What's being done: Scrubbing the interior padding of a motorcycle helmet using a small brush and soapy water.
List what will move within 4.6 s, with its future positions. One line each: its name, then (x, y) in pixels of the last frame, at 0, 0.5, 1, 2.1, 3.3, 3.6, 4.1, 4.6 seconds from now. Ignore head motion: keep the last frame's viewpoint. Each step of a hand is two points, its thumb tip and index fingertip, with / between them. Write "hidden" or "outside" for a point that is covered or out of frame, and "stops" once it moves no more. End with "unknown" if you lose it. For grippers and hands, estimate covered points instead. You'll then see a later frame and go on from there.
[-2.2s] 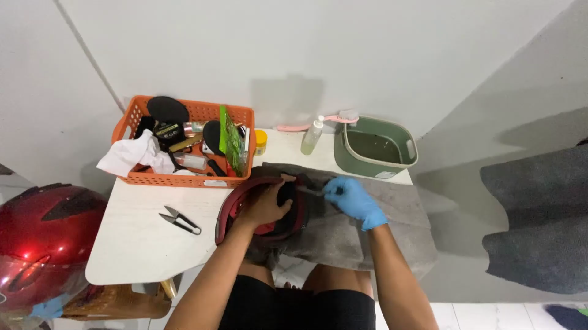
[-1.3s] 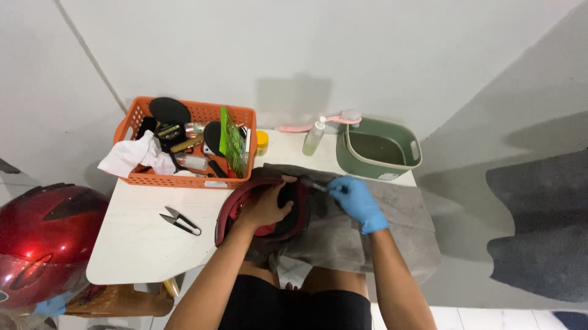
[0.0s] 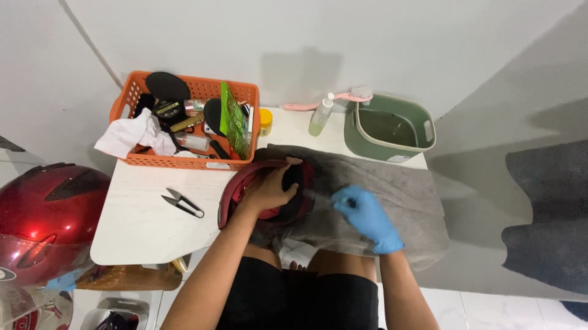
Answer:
small scrubbing toothbrush: (327, 199) (328, 199) (324, 185) (327, 210) (324, 217) (329, 203) (327, 197) (331, 195)
red and black helmet padding: (266, 194) (265, 194) (267, 191) (265, 192) (268, 187) (267, 184) stops
left hand: (305, 181)/(296, 159) (305, 181)/(297, 158) (307, 180)/(299, 157) (306, 180)/(294, 157) (295, 183)/(302, 160) (293, 182)/(300, 158) (291, 182)/(297, 157) (297, 180)/(297, 159)
right hand: (332, 210)/(333, 205) (333, 209)/(334, 204) (329, 194)/(331, 187) (332, 216)/(329, 212) (335, 224)/(331, 217) (340, 211)/(336, 204) (337, 205)/(334, 198) (338, 204)/(338, 197)

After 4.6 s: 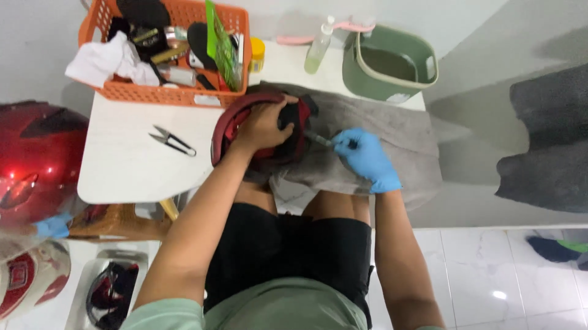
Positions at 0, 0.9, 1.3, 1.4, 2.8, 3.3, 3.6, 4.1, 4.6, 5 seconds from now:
small scrubbing toothbrush: (328, 143) (319, 141) (320, 140) (323, 139) (323, 130) (310, 99) (329, 91) (321, 108) (323, 127) (315, 129)
red and black helmet padding: (262, 128) (258, 137) (262, 137) (260, 134) (262, 132) (258, 135) (260, 135) (261, 136) (258, 139) (256, 140)
left hand: (293, 127)/(293, 104) (297, 126)/(293, 108) (290, 127)/(283, 109) (289, 125)/(280, 107) (300, 123)/(290, 99) (298, 125)/(290, 102) (300, 122)/(290, 100) (296, 124)/(289, 106) (297, 126)/(289, 107) (298, 126)/(289, 111)
right hand: (335, 152)/(336, 145) (326, 149)/(326, 143) (327, 146)/(326, 142) (329, 146)/(327, 143) (330, 135)/(328, 130) (309, 115)/(314, 117) (319, 115)/(322, 119) (330, 120)/(328, 120) (329, 136)/(331, 134) (323, 144)/(323, 143)

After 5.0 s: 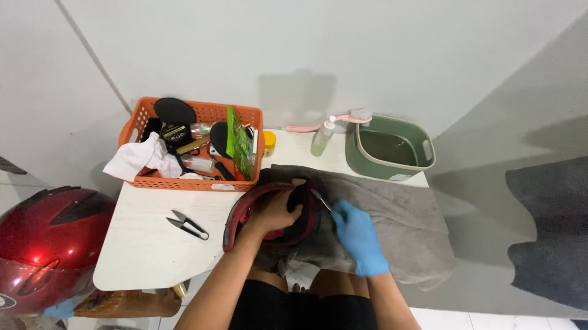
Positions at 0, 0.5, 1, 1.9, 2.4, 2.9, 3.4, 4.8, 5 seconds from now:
small scrubbing toothbrush: (326, 204) (335, 214) hidden hidden (360, 195) stops
small clear spray bottle: (322, 138) (322, 138) (322, 138) (336, 138) (324, 195) (325, 196) (331, 151) (319, 149) (319, 149)
left hand: (311, 202)/(301, 185) (315, 203)/(302, 185) (308, 208)/(303, 202) (315, 203)/(313, 189) (300, 208)/(293, 207) (302, 208)/(297, 195) (307, 204)/(306, 188) (307, 207)/(299, 208) (295, 210)/(300, 193)
right hand: (334, 216)/(334, 214) (342, 225)/(339, 227) (321, 188)/(329, 180) (326, 137)/(335, 129) (317, 202)/(321, 180) (317, 203)/(322, 184) (323, 152)/(327, 140) (394, 298)/(390, 273) (351, 216)/(354, 200)

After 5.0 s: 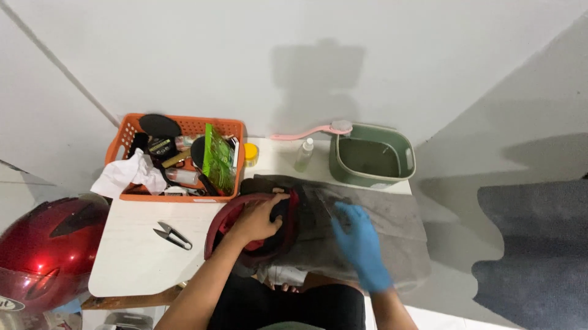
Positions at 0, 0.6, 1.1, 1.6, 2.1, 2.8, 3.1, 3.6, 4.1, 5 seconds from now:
small scrubbing toothbrush: (328, 212) (300, 199) (301, 202) (296, 211) (297, 212) (296, 208) (296, 200) (294, 212) (300, 199) (297, 196)
left hand: (278, 219)/(285, 200) (285, 218)/(296, 204) (284, 219)/(289, 206) (287, 222)/(285, 194) (288, 223)/(285, 189) stops
right hand: (332, 225)/(337, 209) (306, 204)/(305, 200) (311, 210)/(308, 204) (308, 225)/(306, 217) (308, 227)/(308, 216) (309, 226)/(304, 211) (305, 213)/(304, 211) (306, 224)/(306, 217) (308, 214)/(307, 209) (307, 209)/(304, 209)

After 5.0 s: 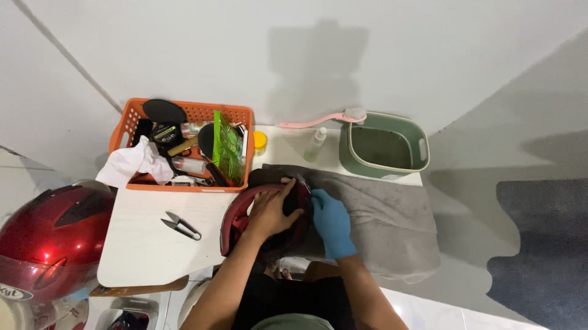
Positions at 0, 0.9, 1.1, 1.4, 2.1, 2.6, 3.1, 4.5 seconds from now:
small scrubbing toothbrush: (310, 191) (313, 204) (317, 224) (315, 231) (314, 214) (315, 237) (319, 229) (322, 212)
left hand: (298, 211)/(292, 182) (295, 211)/(292, 184) (293, 211)/(293, 184) (291, 209)/(293, 184) stops
right hand: (316, 202)/(313, 201) (321, 214)/(318, 208) (326, 228)/(323, 221) (326, 240)/(320, 233) (323, 226)/(318, 219) (325, 239)/(317, 232) (328, 236)/(321, 231) (327, 218)/(325, 211)

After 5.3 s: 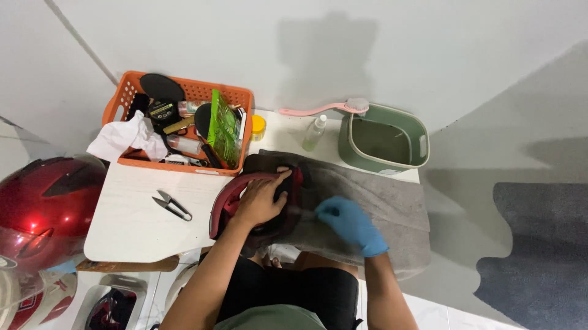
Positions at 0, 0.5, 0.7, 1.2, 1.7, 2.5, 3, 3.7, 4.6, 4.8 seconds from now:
small scrubbing toothbrush: (311, 213) (308, 222) (316, 205) (317, 199) (321, 195) (323, 204) (342, 152) (338, 144) (325, 150) (325, 150)
right hand: (319, 213)/(317, 208) (317, 216)/(316, 210) (319, 214)/(318, 210) (322, 208)/(321, 200) (324, 204)/(323, 197) (330, 209)/(328, 204) (337, 168)/(335, 156) (321, 162)/(332, 148) (288, 264)/(289, 265) (268, 264)/(266, 261)

